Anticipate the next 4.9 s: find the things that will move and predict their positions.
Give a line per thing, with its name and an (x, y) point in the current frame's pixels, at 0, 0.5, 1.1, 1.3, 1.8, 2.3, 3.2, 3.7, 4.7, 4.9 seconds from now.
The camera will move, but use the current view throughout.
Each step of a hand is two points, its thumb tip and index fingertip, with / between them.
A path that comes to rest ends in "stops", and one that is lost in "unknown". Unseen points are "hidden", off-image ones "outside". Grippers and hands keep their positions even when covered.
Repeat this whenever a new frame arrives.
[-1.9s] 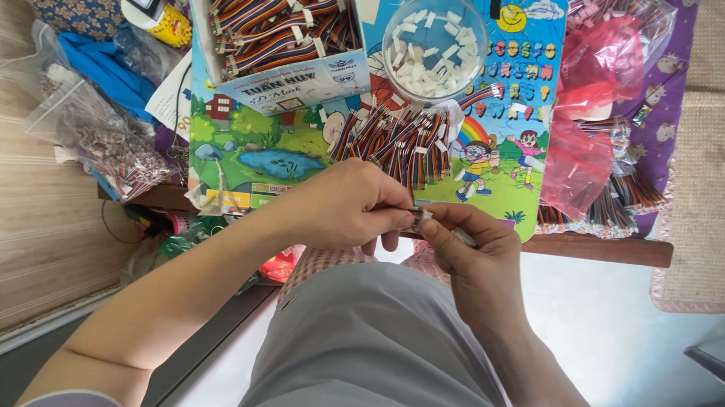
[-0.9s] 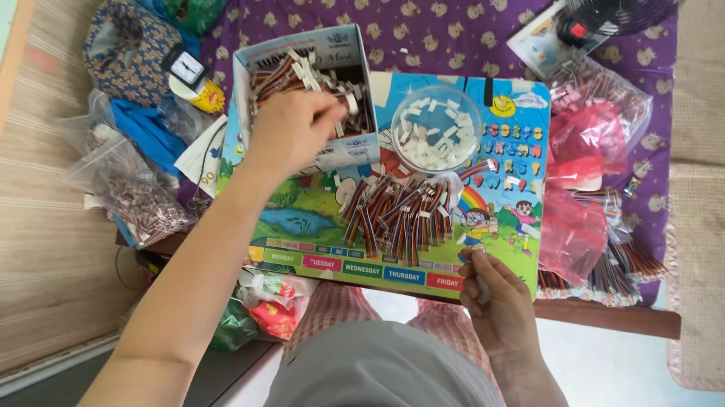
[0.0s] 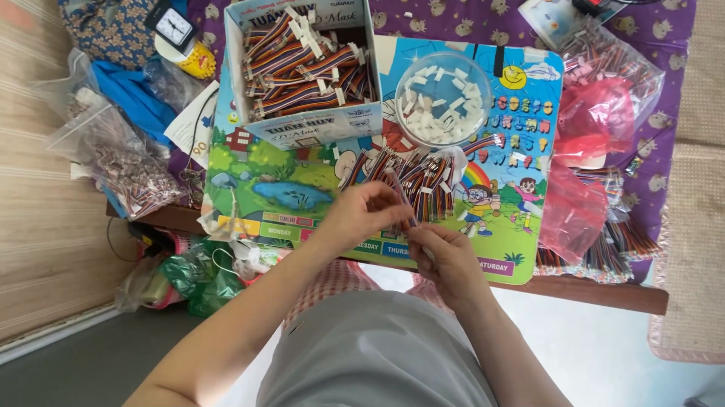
multicolored ribbon cable: (402, 201) (415, 213) (414, 242) (403, 239) (398, 261) (388, 280) (383, 282) (381, 277) (400, 264) (399, 256)
white plastic connector: hidden hidden hidden (444, 242) (428, 266) (429, 275) (433, 277) (429, 274) (425, 266) (419, 258)
left hand: (412, 213)/(403, 206) (423, 189)/(438, 189) (441, 233)/(444, 239) (424, 230)/(432, 235) (420, 279)/(427, 281) (417, 292)/(416, 303) (415, 290)/(412, 301) (415, 285)/(409, 295) (410, 263)/(381, 272) (403, 256)/(379, 270)
right hand: (410, 233)/(403, 234) (420, 246)/(412, 246) (461, 217)/(441, 211) (449, 255)/(437, 216) (433, 270)/(417, 244) (437, 281)/(429, 266) (442, 284)/(432, 267) (437, 284)/(432, 267) (425, 272)/(423, 262) (416, 263)/(414, 256)

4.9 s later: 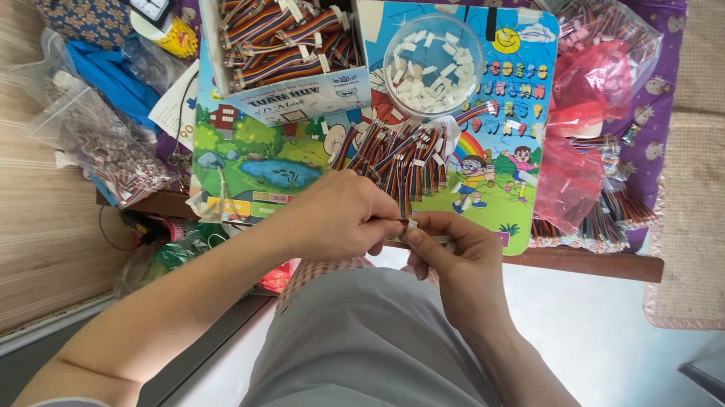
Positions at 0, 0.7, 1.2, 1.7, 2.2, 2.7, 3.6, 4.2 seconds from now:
multicolored ribbon cable: hidden (356, 176) (399, 182) (407, 183) (403, 215) (404, 219) (397, 222) (383, 249)
left hand: (393, 225)/(369, 240) (358, 166)/(356, 166) (411, 206)/(428, 192) (416, 199)/(426, 191) (430, 222)/(436, 225) (420, 218)/(429, 220) (408, 225)/(416, 229) (402, 261)/(409, 266)
right hand: (408, 233)/(406, 226) (426, 206)/(416, 202) (403, 208)/(394, 213) (399, 222)/(397, 229) (416, 202)/(415, 192) (441, 185)/(426, 209) (423, 242)/(409, 213) (438, 249)/(427, 229)

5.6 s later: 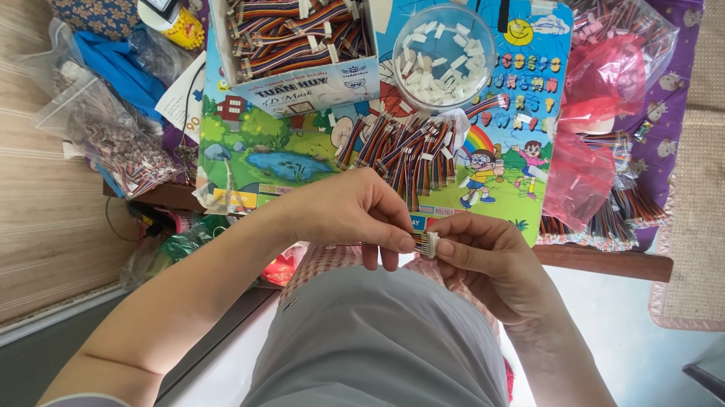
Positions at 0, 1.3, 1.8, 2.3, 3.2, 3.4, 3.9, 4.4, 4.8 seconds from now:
multicolored ribbon cable: (391, 240) (402, 224) (415, 203) (419, 207) (397, 192) (298, 26) hidden hidden hidden
multicolored ribbon cable: hidden hidden hidden hidden hidden hidden (404, 160) (401, 177) (419, 169)
white plastic connector: (432, 243) (421, 224) (438, 208) (436, 204) (428, 193) (327, 19) hidden hidden hidden
left hand: (409, 248)/(420, 250) (409, 219)/(396, 240) (419, 202)/(414, 197) (420, 197)/(426, 198) (406, 200)/(406, 206) (313, 37)/(306, 33) (408, 162)/(405, 162) (407, 149)/(397, 166) (426, 182)/(430, 183)
right hand: (440, 250)/(434, 234) (418, 230)/(421, 218) (443, 213)/(442, 200) (439, 212)/(431, 199) (429, 200)/(429, 188) (478, 178)/(466, 172) (450, 200)/(442, 196) (410, 203)/(411, 200) (418, 195)/(414, 202)

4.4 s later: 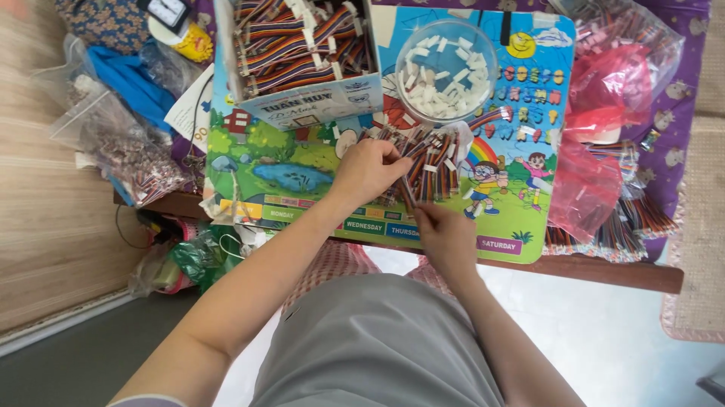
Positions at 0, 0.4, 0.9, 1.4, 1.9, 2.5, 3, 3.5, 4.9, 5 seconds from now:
multicolored ribbon cable: (404, 188) (421, 181) (432, 234) (422, 229) (411, 242) (400, 255) (388, 253) stops
white plastic connector: hidden hidden hidden hidden (461, 225) (439, 248) (441, 247) (436, 248) (436, 253) (435, 254)
left hand: (410, 161)/(401, 177) (429, 194)/(433, 195) (458, 230)/(461, 241) (446, 213)/(454, 218) (432, 247)/(443, 247) (422, 268)/(430, 271) (421, 259)/(427, 265) (415, 258)/(416, 263) (417, 262)/(422, 264) (417, 262)/(423, 262)
right hand: (414, 213)/(414, 210) (421, 206)/(417, 213) (461, 194)/(445, 195) (479, 209)/(458, 172) (466, 205)/(445, 211) (448, 249)/(437, 241) (452, 250)/(444, 238) (446, 250)/(439, 237) (445, 256)/(438, 240) (444, 258)/(438, 240)

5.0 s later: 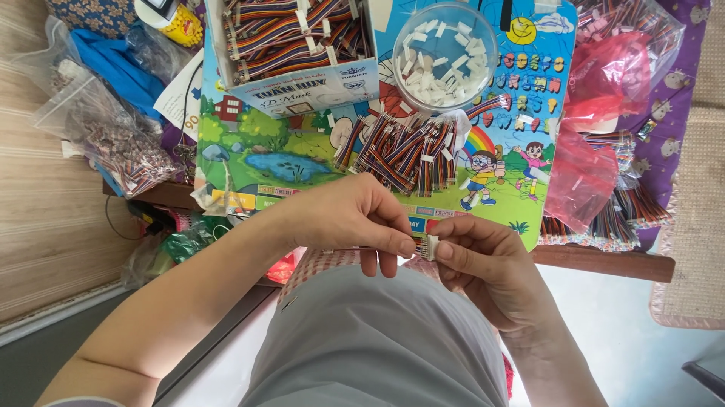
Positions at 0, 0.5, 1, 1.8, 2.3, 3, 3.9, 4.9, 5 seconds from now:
multicolored ribbon cable: (379, 245) (393, 234) (395, 225) (397, 233) (394, 233) (393, 221) outside (238, 2) (238, 2)
white plastic connector: (431, 246) (427, 238) (428, 227) (419, 235) (408, 234) (417, 226) hidden hidden hidden
left hand: (412, 255)/(418, 255) (411, 243)/(420, 252) (414, 234)/(421, 255) (406, 234)/(398, 256) (398, 239)/(374, 260) (398, 222)/(394, 240) (262, 3)/outside (432, 181)/(437, 179) (440, 185)/(446, 182)
right hand: (439, 250)/(433, 231) (431, 240)/(429, 229) (429, 229)/(431, 218) (417, 238)/(420, 227) (408, 242)/(411, 234) (417, 231)/(420, 217) (468, 199)/(464, 194) (427, 193)/(420, 207) (424, 196)/(419, 213)

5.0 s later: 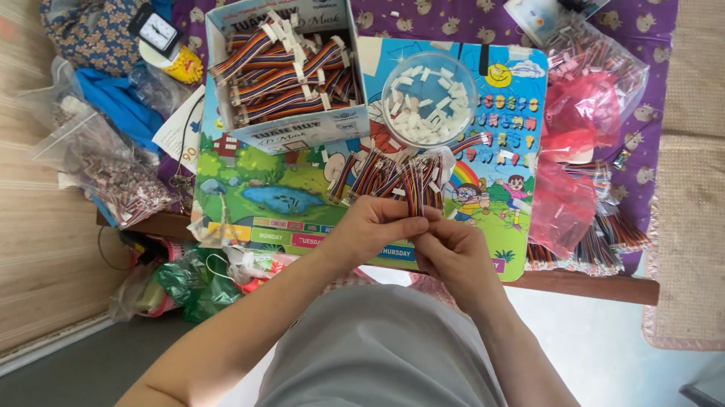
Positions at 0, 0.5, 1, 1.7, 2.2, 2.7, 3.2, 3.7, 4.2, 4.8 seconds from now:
multicolored ribbon cable: (415, 198) (403, 217) (422, 242) (399, 271) (388, 289) (386, 260) (387, 267) (371, 274) (376, 275) (374, 269)
white plastic connector: hidden hidden hidden hidden hidden (415, 248) (419, 261) stops
left hand: (429, 220)/(435, 217) (423, 194)/(434, 202) (454, 231)/(457, 238) (424, 264)/(430, 262) (415, 273)/(421, 278) (401, 257)/(407, 268) (404, 278)/(414, 274) (400, 279)/(405, 281) (409, 280)/(418, 283) (402, 275)/(412, 273)
right hand: (414, 230)/(411, 246) (446, 217)/(429, 222) (460, 199)/(444, 207) (433, 234)/(423, 238) (409, 245)/(404, 246) (420, 263)/(413, 207) (415, 258)/(406, 242) (431, 264)/(418, 248) stops

